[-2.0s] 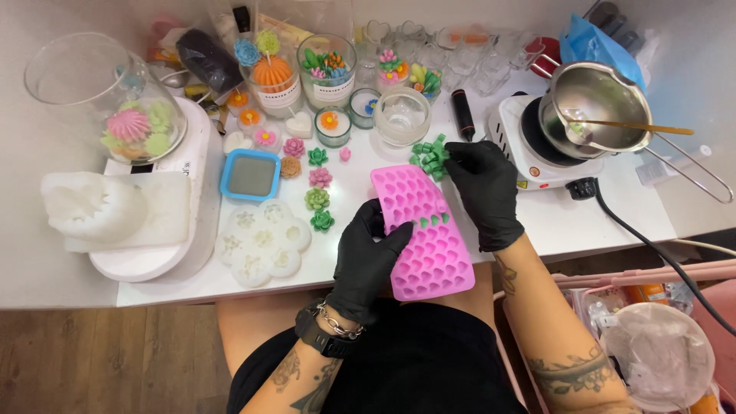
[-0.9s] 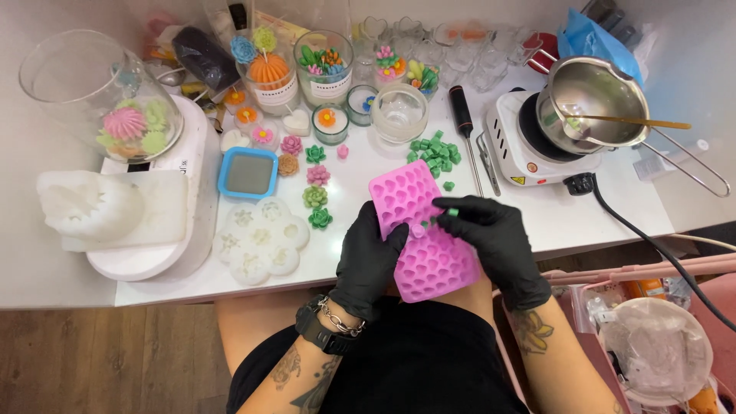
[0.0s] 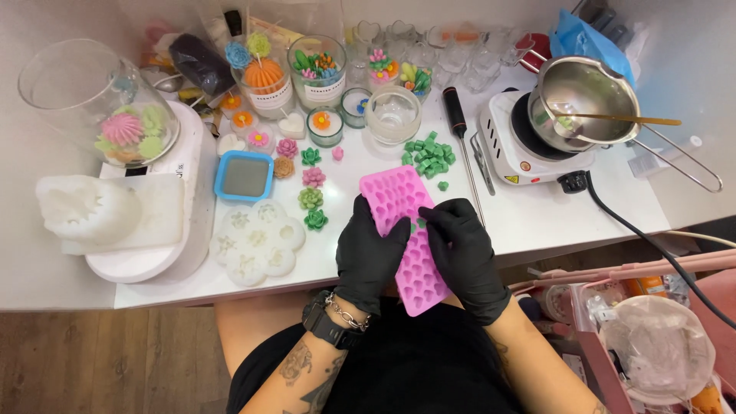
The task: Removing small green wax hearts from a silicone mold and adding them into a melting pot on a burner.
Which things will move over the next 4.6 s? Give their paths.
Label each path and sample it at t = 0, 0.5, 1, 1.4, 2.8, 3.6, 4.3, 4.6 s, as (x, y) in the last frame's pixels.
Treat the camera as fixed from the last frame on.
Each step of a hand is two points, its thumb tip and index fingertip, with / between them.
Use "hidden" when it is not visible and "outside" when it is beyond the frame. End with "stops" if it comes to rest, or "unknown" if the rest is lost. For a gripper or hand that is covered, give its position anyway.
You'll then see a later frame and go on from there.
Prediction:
left hand: (407, 221)/(378, 196) (388, 205)/(374, 200) (394, 205)/(378, 198) (391, 200)/(375, 191) (402, 222)/(388, 195) (397, 224)/(390, 196) (417, 221)/(401, 198) (408, 223)/(394, 197)
right hand: (430, 228)/(420, 209) (426, 231)/(429, 206) (417, 244)/(401, 221) (422, 245)/(398, 224) (443, 206)/(444, 189) (420, 227)/(414, 211) (425, 230)/(428, 207) (419, 234)/(422, 208)

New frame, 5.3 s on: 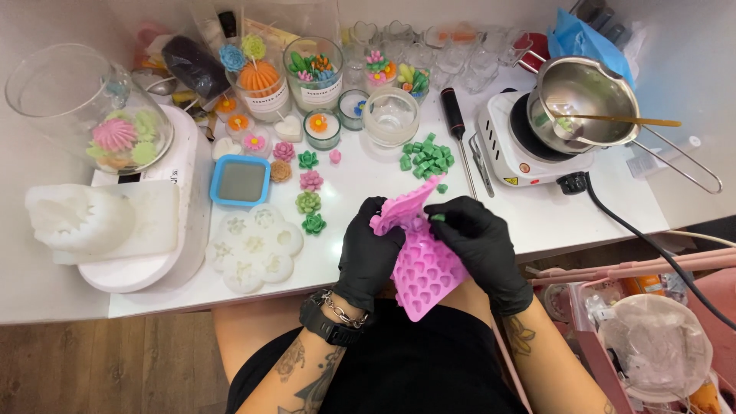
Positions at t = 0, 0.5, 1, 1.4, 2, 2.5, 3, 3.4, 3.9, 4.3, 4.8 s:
pink silicone heart mold: (419, 245) (416, 235) (408, 242) (405, 239) (403, 242) (405, 244) (402, 237) (404, 229) (402, 242) (397, 240) (402, 259)
small green wax heart: (437, 217) (460, 168) stops
small green wax heart: hidden (422, 213) (424, 218) (426, 222) (429, 228) (433, 236) (444, 225) (462, 177) (451, 182) stops
left hand: (401, 230)/(398, 202) (403, 225)/(385, 195) (401, 218)/(394, 204) (394, 222)/(385, 201) (386, 224)/(391, 219) (388, 235)/(392, 221) (385, 226)/(390, 220) (382, 214)/(380, 196) (384, 214)/(383, 203) (384, 221)/(390, 203) (382, 250)/(390, 242)
right hand: (437, 227)/(433, 209) (458, 179)/(457, 158) (426, 238)/(411, 216) (423, 235)/(428, 211) (421, 241)/(424, 218) (437, 248)/(432, 228) (447, 236)/(440, 219) (455, 184)/(456, 164) (414, 231)/(410, 212) (434, 231)/(452, 202) (438, 260)/(464, 217)

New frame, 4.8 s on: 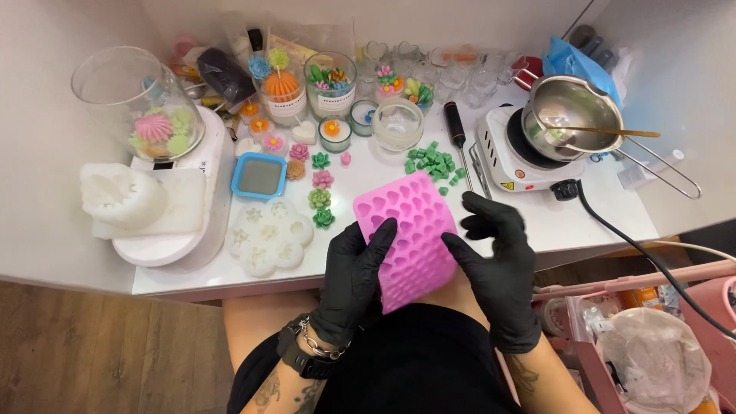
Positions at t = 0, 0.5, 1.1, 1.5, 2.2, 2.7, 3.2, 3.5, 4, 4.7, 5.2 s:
pink silicone heart mold: (411, 239) (424, 277) (420, 270) (427, 270) (439, 258) (441, 276) (438, 262) (431, 244) (436, 245) (441, 248) (445, 249)
left hand: (393, 229)/(400, 225) (407, 248)/(417, 246) (410, 253)/(414, 235) (407, 242)/(410, 230) (422, 227)/(428, 217) (424, 249)/(434, 230) (415, 243)/(418, 224) (416, 225)/(415, 205) (423, 226)/(423, 206) (428, 235)/(429, 220) (430, 244)/(425, 224)
right hand: (444, 239)/(467, 199) (441, 258)/(446, 246) (446, 244)/(449, 226) (503, 194)/(502, 187) (559, 104)/(557, 79) (467, 256)/(460, 227) (500, 207)/(502, 203) (588, 88)/(598, 81) (479, 225)/(472, 192) (478, 223)/(483, 207) (472, 224)/(469, 208)

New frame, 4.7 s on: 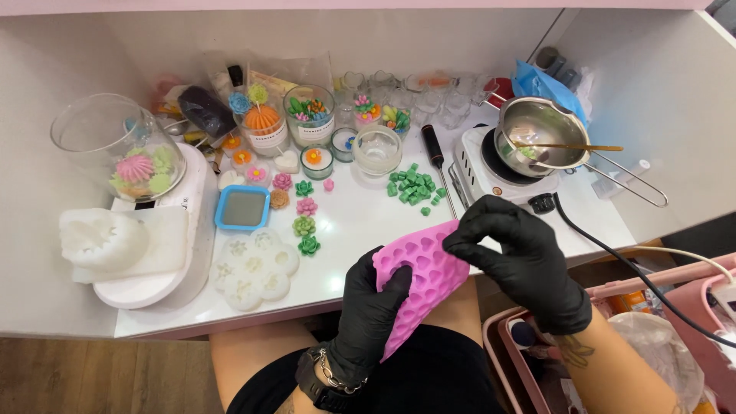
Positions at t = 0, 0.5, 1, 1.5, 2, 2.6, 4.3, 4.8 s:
pink silicone heart mold: (422, 282) (426, 283) (426, 291) (410, 299) (422, 299) (380, 229) (719, 124) (608, 114)
left hand: (410, 269)/(410, 253) (412, 278)/(406, 258) (407, 271)/(409, 257) (391, 272)/(390, 255) (387, 276)/(388, 258) (369, 275)/(364, 232) unknown
right hand: (453, 257)/(457, 242) (449, 258)/(445, 243) (526, 188)/(526, 176) (544, 127)/(561, 124) (442, 295)/(438, 269) (401, 245)/(412, 209) outside (615, 112)/(614, 79)

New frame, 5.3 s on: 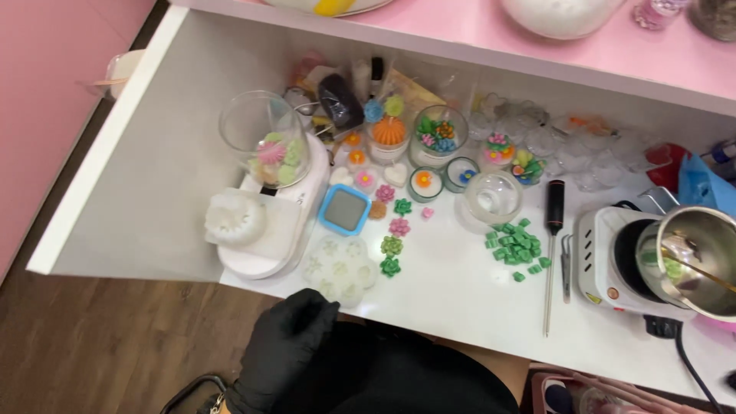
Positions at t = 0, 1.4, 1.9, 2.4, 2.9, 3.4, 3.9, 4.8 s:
white flower-shaped silicone mold: (339, 269) (467, 292) stops
dark green wax succulent: (390, 266) (390, 266) (390, 266) (373, 249) (374, 251) (374, 254) stops
small pink wax flower: (427, 213) (427, 213) (427, 213) (427, 213) (443, 218) (544, 238) (595, 219) (548, 213)
left hand: (336, 308)/(329, 313) (439, 323)/(434, 290) (408, 284)/(387, 240) (372, 259)/(365, 236) (385, 268)/(378, 238) (384, 268)/(380, 242) (381, 263)/(377, 241) (380, 262)/(376, 243)
right hand: (618, 392)/(591, 324) (491, 332)/(510, 299) (508, 326)/(513, 300) (523, 307)/(525, 287) (431, 219)/(444, 210) (525, 235)/(537, 225) (580, 216)/(587, 208) (542, 211)/(558, 201)

